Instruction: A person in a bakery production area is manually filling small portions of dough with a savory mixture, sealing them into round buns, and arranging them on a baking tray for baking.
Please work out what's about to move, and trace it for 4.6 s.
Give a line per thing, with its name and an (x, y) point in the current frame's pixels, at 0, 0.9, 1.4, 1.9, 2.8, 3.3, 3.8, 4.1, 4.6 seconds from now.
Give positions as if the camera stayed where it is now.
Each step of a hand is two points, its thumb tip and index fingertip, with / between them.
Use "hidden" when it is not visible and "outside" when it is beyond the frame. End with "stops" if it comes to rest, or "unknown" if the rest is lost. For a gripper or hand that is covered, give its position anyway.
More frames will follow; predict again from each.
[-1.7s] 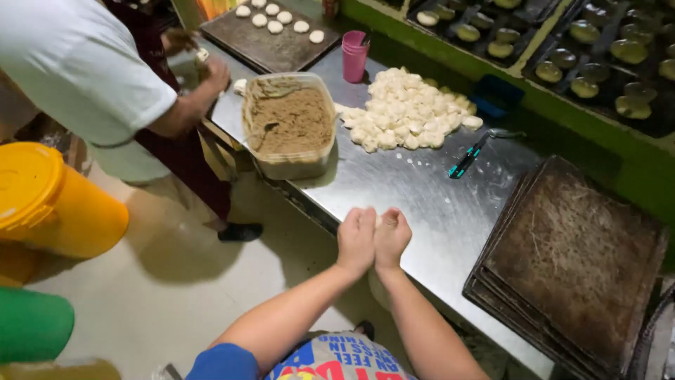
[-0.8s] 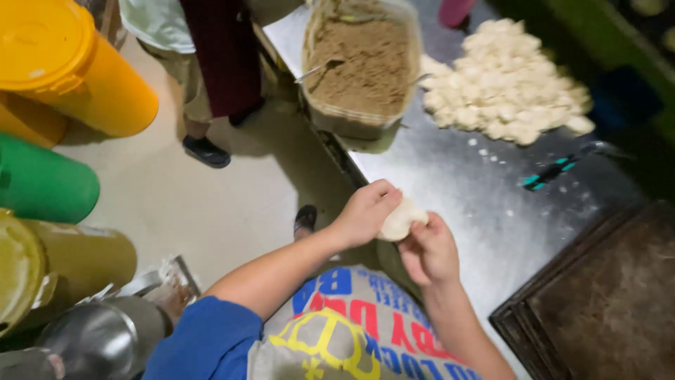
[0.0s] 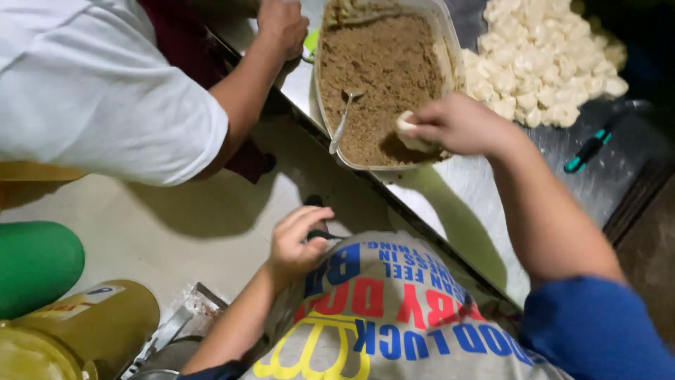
small white dough bun: (415, 132) (421, 142) (499, 185) (539, 246) (512, 247) (496, 234) (501, 230) (496, 227) (635, 290)
left hand: (324, 244)/(330, 212) (350, 215)/(364, 181) (492, 180)/(499, 162) (539, 250)/(541, 238) (525, 254)/(527, 247) (482, 232)/(492, 216) (492, 243)/(502, 229) (497, 222)/(502, 206) (542, 280)/(549, 251)
right hand: (408, 135)/(413, 135) (419, 127)/(408, 132) (518, 206)/(516, 178) (557, 243)/(553, 240) (520, 251)/(517, 242) (502, 252)/(513, 242) (498, 248)/(515, 231) (503, 229)/(513, 220) (614, 286)/(635, 299)

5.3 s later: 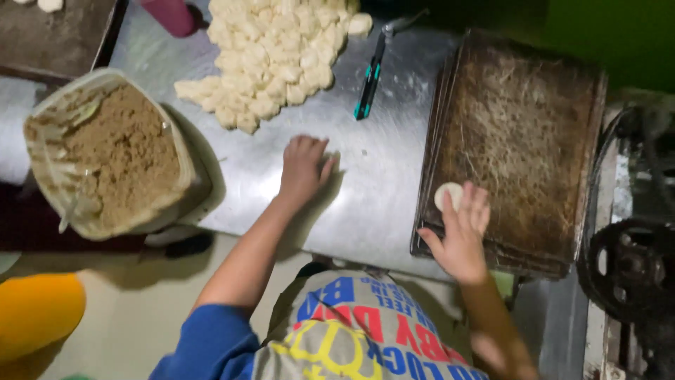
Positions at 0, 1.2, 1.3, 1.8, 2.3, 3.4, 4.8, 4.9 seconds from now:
small white dough bun: hidden (364, 208) (346, 218) (235, 265) (99, 203) (307, 218) (335, 211) (327, 214)
left hand: (332, 159)/(327, 143) (350, 198)/(353, 206) (328, 200)/(334, 207) (237, 305)/(193, 256) (101, 296)/(73, 280) (301, 217)/(289, 195) (325, 214)/(329, 213) (310, 203)/(317, 188)
right hand: (418, 232)/(448, 192) (358, 218)/(361, 211) (354, 225)/(351, 220) (239, 242)/(240, 251) (92, 217)/(111, 212) (314, 236)/(300, 212) (333, 216)/(342, 214) (343, 209)/(343, 194)

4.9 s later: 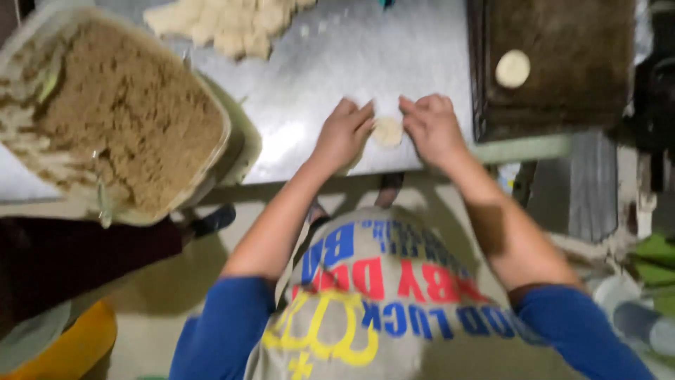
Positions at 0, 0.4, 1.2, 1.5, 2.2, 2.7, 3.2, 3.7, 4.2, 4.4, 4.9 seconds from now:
small white dough bun: (387, 131) (522, 65) (509, 11) (516, 8) stops
small white dough bun: outside outside outside outside (395, 88) (342, 164) (185, 151) (208, 123) (323, 127) (360, 116) (363, 125)
left hand: (373, 122)/(373, 104) (365, 114)/(354, 77) outside outside (400, 73)/(399, 71) (367, 196)/(333, 167) (209, 274)/(198, 265) (133, 217)/(86, 178) (304, 135)/(298, 112) (360, 134)/(345, 106) (360, 121)/(350, 105)
right hand: (405, 120)/(400, 103) (524, 63)/(542, 73) (496, 48)/(498, 15) (487, 67)/(494, 19) (411, 94)/(411, 84) (337, 147)/(329, 157) (148, 187)/(158, 177) (141, 136)/(132, 148) (331, 141)/(308, 123) (368, 120)/(362, 102) (384, 117)/(376, 104)

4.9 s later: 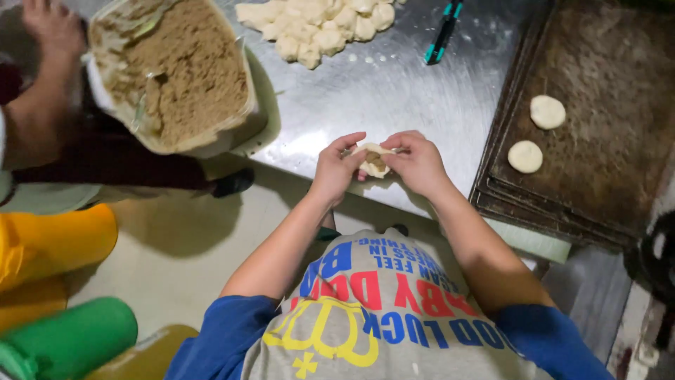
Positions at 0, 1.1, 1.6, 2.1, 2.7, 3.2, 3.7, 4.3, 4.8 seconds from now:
small white dough bun: (373, 159) (389, 166) (393, 154) (393, 148) (385, 148) (383, 154) (574, 65) (555, 74) (555, 74)
left hand: (364, 151)/(363, 135) (383, 165)/(383, 163) (382, 160)/(388, 143) (382, 157)/(384, 133) (373, 158)/(380, 140) (381, 152)/(376, 144) (452, 152)/(447, 119) (394, 67)/(390, 46) outside
right hand: (387, 156)/(385, 143) (394, 161)/(398, 166) (399, 167)/(408, 156) (403, 161)/(407, 138) (383, 166)/(399, 142) (386, 154)/(390, 147) (554, 94)/(569, 71) (535, 102)/(560, 69) (504, 184)/(512, 169)

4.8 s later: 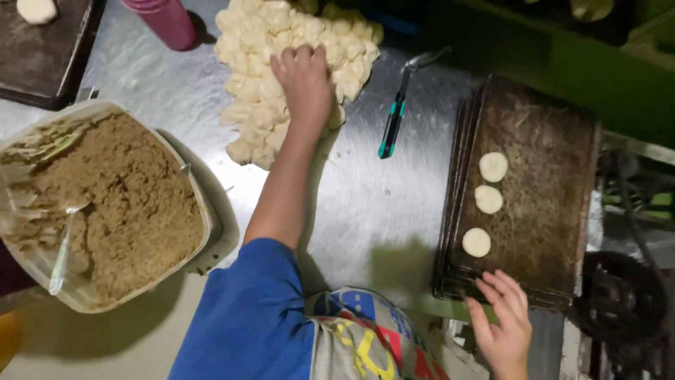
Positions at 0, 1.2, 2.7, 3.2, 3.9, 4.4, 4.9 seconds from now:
small white dough bun: hidden (293, 268) (257, 245) (340, 241) (353, 252) (359, 250) (438, 201)
left hand: (328, 72)/(321, 50) (245, 303)/(240, 287) (214, 281)/(219, 248) (331, 259)/(324, 240) (340, 274)/(339, 251) (348, 273)/(351, 254) (338, 268)/(340, 257)
right hand: (473, 298)/(478, 281) (295, 276)/(295, 277) (243, 280)/(233, 252) (364, 279)/(348, 241) (368, 269)/(376, 241) (373, 253)/(374, 237) (456, 217)/(460, 210)

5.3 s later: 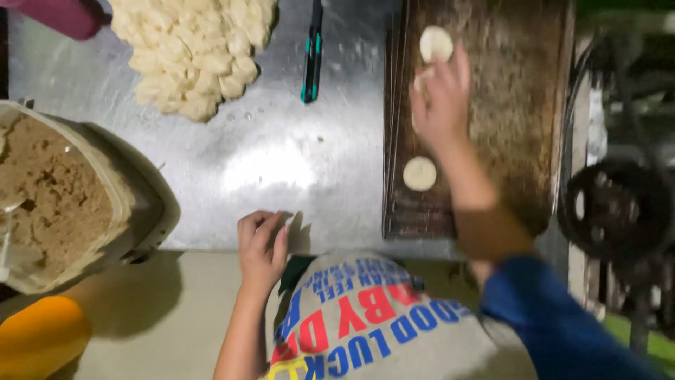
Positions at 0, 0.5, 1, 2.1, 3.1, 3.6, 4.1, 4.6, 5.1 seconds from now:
small white dough bun: hidden hidden (348, 175) (202, 275) (54, 252) (108, 224) (150, 216) (281, 215) (311, 225)
left hand: (283, 227)/(281, 213) (277, 40)/(260, 19) (341, 177)/(352, 171) (184, 272)/(183, 263) outside outside (127, 216)/(140, 201) (276, 220)/(262, 201) (309, 230)/(309, 223)
right hand: (413, 82)/(415, 75) (386, 199)/(386, 195) (349, 188)/(351, 166) (205, 273)/(208, 266) (69, 256)/(61, 256) (97, 226)/(120, 230) (154, 233)/(145, 207) (300, 235)/(278, 195) (312, 219)/(312, 217)

